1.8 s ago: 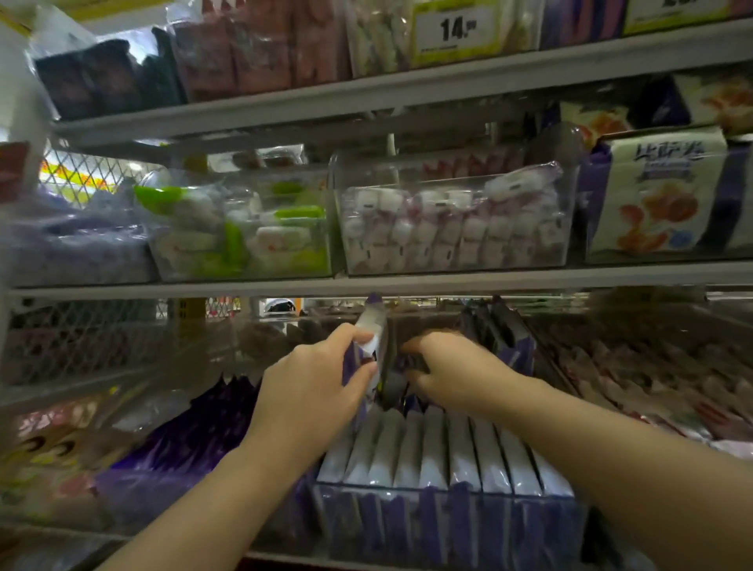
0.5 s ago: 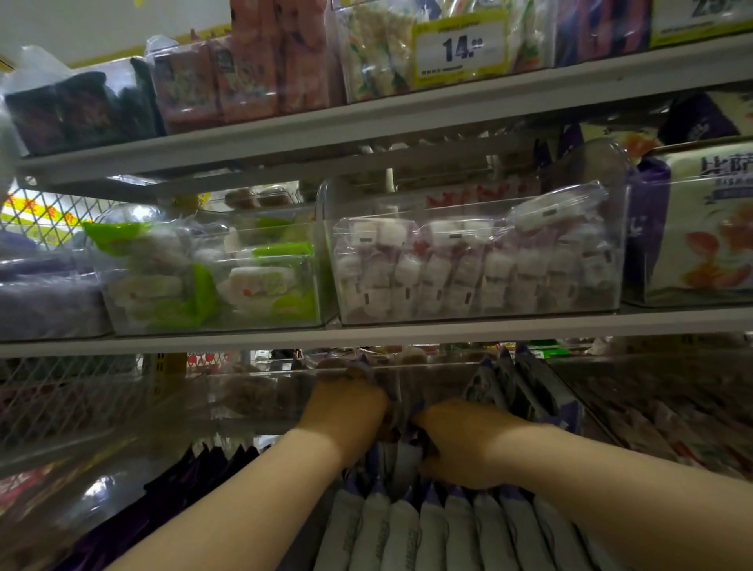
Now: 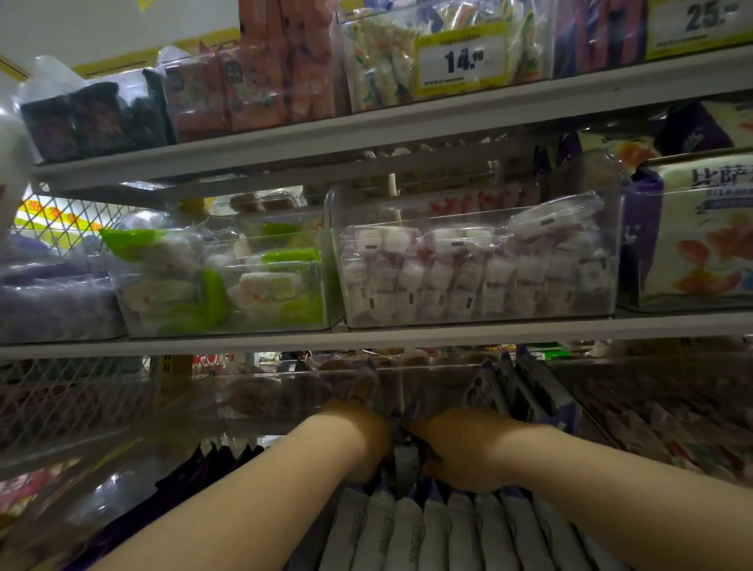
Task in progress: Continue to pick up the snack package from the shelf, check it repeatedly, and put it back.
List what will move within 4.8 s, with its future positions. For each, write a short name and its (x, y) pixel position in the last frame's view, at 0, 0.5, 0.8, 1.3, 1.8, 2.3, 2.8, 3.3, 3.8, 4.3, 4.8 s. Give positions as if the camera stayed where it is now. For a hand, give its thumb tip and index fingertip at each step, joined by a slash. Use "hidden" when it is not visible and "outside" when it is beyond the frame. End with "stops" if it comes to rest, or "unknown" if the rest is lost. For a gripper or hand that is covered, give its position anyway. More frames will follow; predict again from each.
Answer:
purple and white seaweed roll snack packet: (482, 389) (480, 403) (483, 413) (478, 457) outside outside outside outside outside outside outside
left hand: (370, 464)/(381, 450) (403, 453)/(421, 417) (403, 448)/(421, 426) (413, 402)/(485, 466) outside outside outside outside outside outside outside
right hand: (421, 458)/(402, 436) (496, 475)/(472, 443) (500, 420)/(470, 418) (549, 529)/(511, 488) outside outside outside outside outside outside outside

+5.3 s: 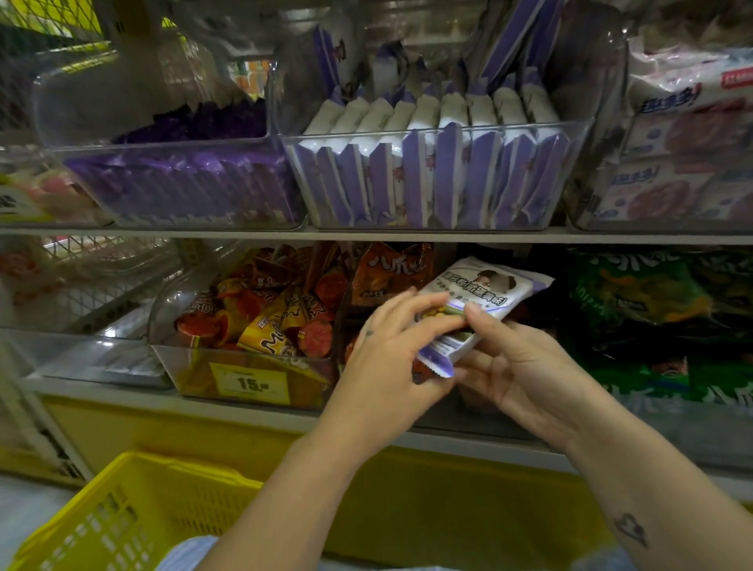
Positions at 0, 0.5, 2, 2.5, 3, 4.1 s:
purple and white seaweed roll snack packet: (476, 308) (450, 296) (417, 332) (389, 320) (386, 298) (382, 295)
left hand: (464, 365)/(475, 312) (413, 309)/(421, 275) (402, 294)/(387, 265) (345, 281)/(343, 270) (337, 275)/(329, 262) (349, 293)/(302, 262)
right hand: (467, 305)/(441, 303) (505, 292)/(487, 271) (425, 363)/(417, 295) (430, 347)/(427, 308) (452, 317)/(462, 320) (450, 330)/(453, 337)

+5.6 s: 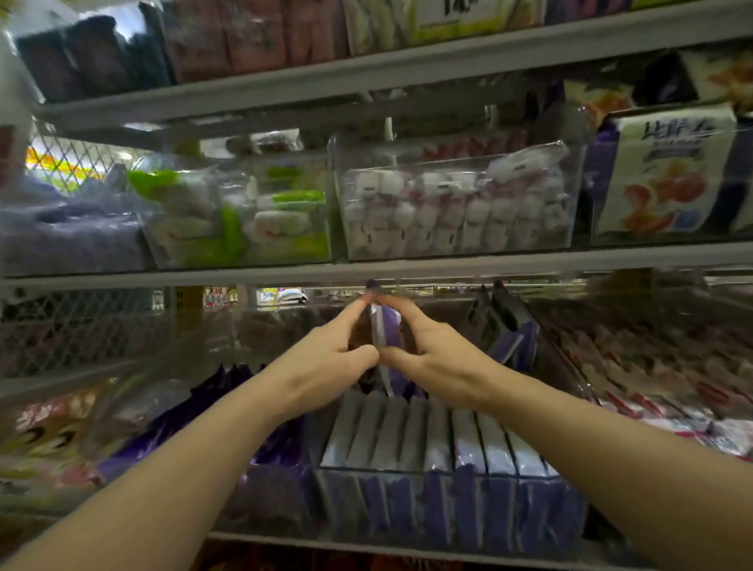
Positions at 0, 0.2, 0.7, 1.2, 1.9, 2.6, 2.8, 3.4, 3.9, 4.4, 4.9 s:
purple and white seaweed roll snack packet: (388, 339) (382, 340) (374, 331) (376, 340) (382, 310) (379, 308) (378, 309) (390, 334) (401, 357) stops
purple and white seaweed roll snack packet: hidden hidden hidden hidden hidden (417, 350) (423, 337) (464, 368) (429, 492) outside outside
left hand: (379, 351)/(375, 282) (371, 340)/(377, 292) (353, 341)/(370, 306) (360, 331)/(378, 311) (402, 350)/(427, 325) (395, 351)/(418, 331) (394, 354)/(412, 332) (404, 325)/(412, 312) (428, 459)/(410, 423) outside/(468, 556) outside
right hand: (373, 344)/(369, 290) (363, 337)/(372, 296) (365, 358)/(361, 320) (378, 344)/(364, 308) (417, 363)/(415, 368) (420, 316)/(424, 321) (427, 304)/(428, 309) (483, 353)/(492, 352) (462, 551)/(485, 467) outside outside

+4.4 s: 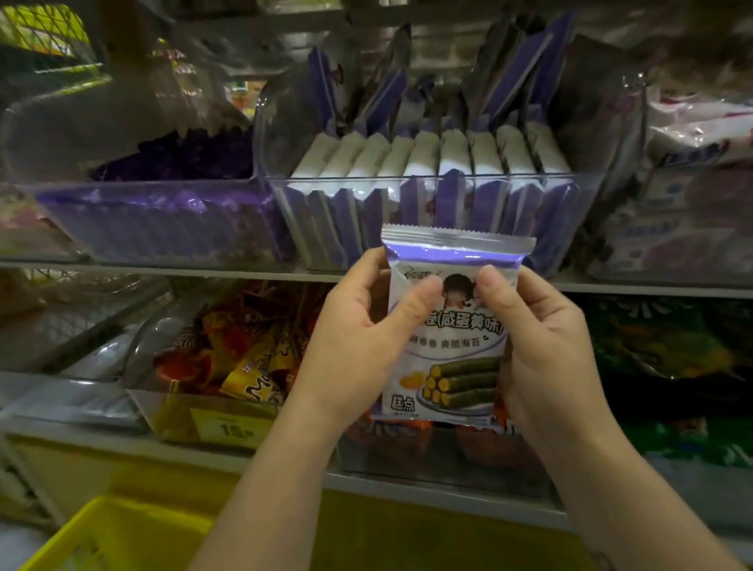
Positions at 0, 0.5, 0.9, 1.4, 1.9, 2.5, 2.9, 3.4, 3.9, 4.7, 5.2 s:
purple and white seaweed roll snack packet: (451, 327) (431, 354) (424, 369) (412, 392) (440, 379) (451, 371) (424, 366) (432, 390) (453, 398) (409, 359) (406, 348)
left hand: (440, 282)/(441, 255) (400, 299)/(421, 290) (374, 291)/(409, 310) (370, 311)/(402, 328) (399, 386)/(405, 343) (381, 374)/(397, 339) (451, 404)/(418, 299) (422, 418)/(459, 354) (453, 392)/(451, 322) (369, 345)/(367, 312) (345, 315)/(356, 291)
right hand: (478, 271)/(455, 263) (456, 293)/(432, 299) (463, 297)/(423, 307) (457, 313)/(412, 321) (460, 356)/(430, 369) (465, 359)/(440, 356) (461, 334)/(408, 339) (461, 363)/(451, 317) (431, 399)/(449, 330) (450, 393)/(457, 347) (483, 336)/(480, 339)

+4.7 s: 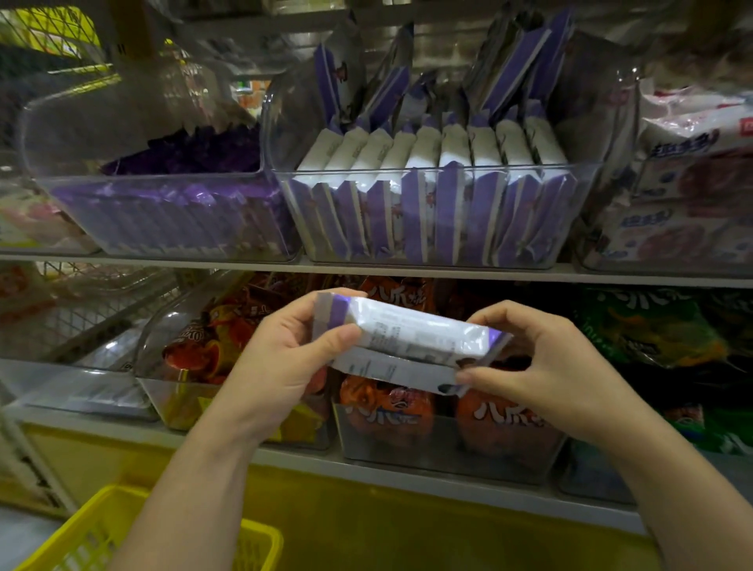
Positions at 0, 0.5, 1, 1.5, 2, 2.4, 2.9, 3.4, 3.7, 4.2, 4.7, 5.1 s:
purple and white seaweed roll snack packet: (409, 345) (406, 334) (423, 328) (405, 309) (409, 310) (419, 258) (395, 50) outside (485, 2) (417, 41) (382, 96) (373, 92)
left hand: (370, 330)/(369, 300) (348, 302)/(358, 280) (434, 348)/(420, 306) (400, 323)/(386, 323) (358, 306)/(353, 309) (362, 279)/(332, 246) (403, 90)/(343, 7) outside (414, 17)/outside (362, 71)/(384, 55) (356, 80)/(386, 50) (353, 79)/(374, 54)
right hand: (450, 379)/(456, 334) (480, 321)/(477, 324) (486, 291)/(479, 311) (475, 312)/(470, 330) (490, 316)/(479, 325) (525, 268)/(502, 291) (465, 110)/(517, 40) (440, 54)/outside (474, 0)/outside (411, 49)/outside (378, 72)/(360, 46) (389, 76)/(370, 64)

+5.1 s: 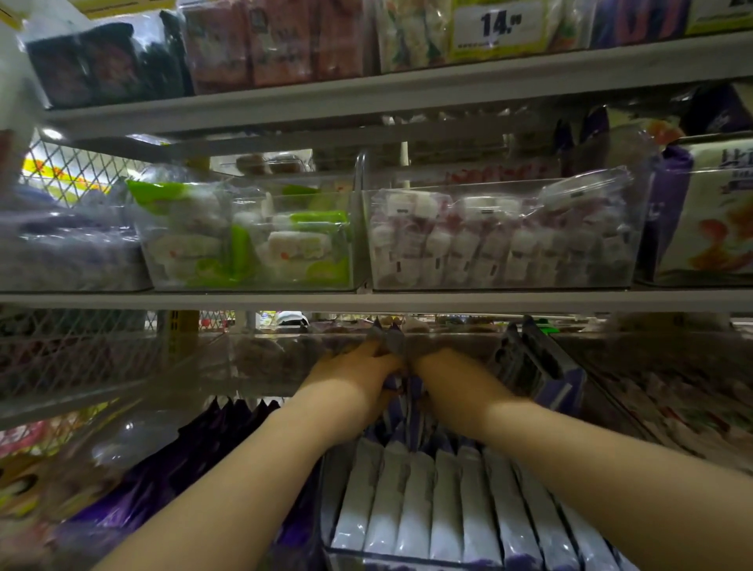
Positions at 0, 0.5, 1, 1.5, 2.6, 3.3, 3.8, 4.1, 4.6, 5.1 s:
purple and white seaweed roll snack packet: (406, 389) (394, 384) (395, 374) (403, 377) (422, 447) stops
purple and white seaweed roll snack packet: (509, 357) (509, 357) (487, 374) (500, 380) outside outside outside outside outside outside
left hand: (391, 386)/(408, 362) (392, 387)/(407, 358) (397, 390)/(410, 356) (409, 392)/(423, 356) outside outside outside outside outside outside
right hand: (424, 384)/(404, 367) (425, 423)/(414, 426) (471, 392)/(467, 378) (506, 375)/(487, 363) outside outside outside outside outside outside

